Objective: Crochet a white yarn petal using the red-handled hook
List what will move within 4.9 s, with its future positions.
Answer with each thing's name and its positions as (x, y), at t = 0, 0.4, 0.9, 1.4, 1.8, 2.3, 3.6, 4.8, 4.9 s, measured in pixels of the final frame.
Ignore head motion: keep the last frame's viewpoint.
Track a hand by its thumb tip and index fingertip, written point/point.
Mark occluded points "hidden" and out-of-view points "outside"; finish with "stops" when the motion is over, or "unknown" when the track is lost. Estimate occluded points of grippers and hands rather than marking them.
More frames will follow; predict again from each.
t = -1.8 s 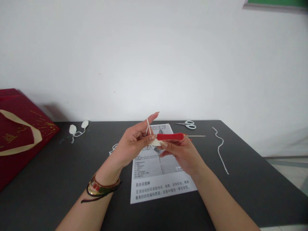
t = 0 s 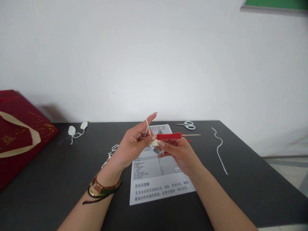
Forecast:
left hand: (156, 137)/(155, 114) (157, 137)/(156, 115) (156, 137)/(156, 116) (155, 136)/(155, 115) (155, 137)/(156, 115) (157, 138)/(158, 115) (159, 137)/(160, 117) stops

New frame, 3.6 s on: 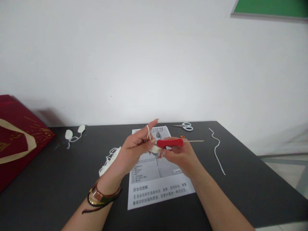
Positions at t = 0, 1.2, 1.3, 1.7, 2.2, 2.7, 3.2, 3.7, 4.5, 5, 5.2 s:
left hand: (156, 141)/(157, 121) (157, 141)/(159, 121) (157, 141)/(158, 122) (157, 141)/(161, 124) (155, 139)/(156, 120) (155, 139)/(157, 120) (156, 140)/(159, 121) (157, 140)/(158, 122) (156, 147)/(157, 124) (156, 150)/(159, 125) (154, 148)/(156, 123)

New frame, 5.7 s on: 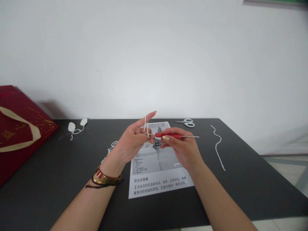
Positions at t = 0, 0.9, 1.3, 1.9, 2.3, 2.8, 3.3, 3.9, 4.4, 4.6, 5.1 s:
red-handled crochet hook: (168, 136) (174, 131) (177, 131) (182, 129) (177, 145) (181, 134) (196, 137) (204, 148) (180, 166) (178, 166) (172, 153)
white crocheted petal with working yarn: (150, 138) (153, 139) (155, 137) (157, 135) (152, 132) (153, 146) (154, 150) (153, 144) (152, 135) (152, 134) (155, 128)
left hand: (154, 139)/(155, 113) (151, 139)/(153, 110) (151, 140)/(152, 107) (156, 136)/(153, 107) (149, 132)/(148, 104) (146, 147)/(155, 112) (146, 149)/(157, 117) (149, 144)/(158, 114) (150, 136)/(151, 107) (150, 136)/(150, 106) (152, 128)/(145, 103)
right hand: (163, 138)/(163, 132) (177, 129)/(173, 128) (182, 127)/(176, 126) (186, 128)/(182, 126) (174, 148)/(172, 139) (189, 128)/(181, 132) (205, 133)/(194, 138) (203, 151)/(191, 149) (176, 179)/(171, 166) (176, 170)/(170, 161) (174, 163)/(163, 157)

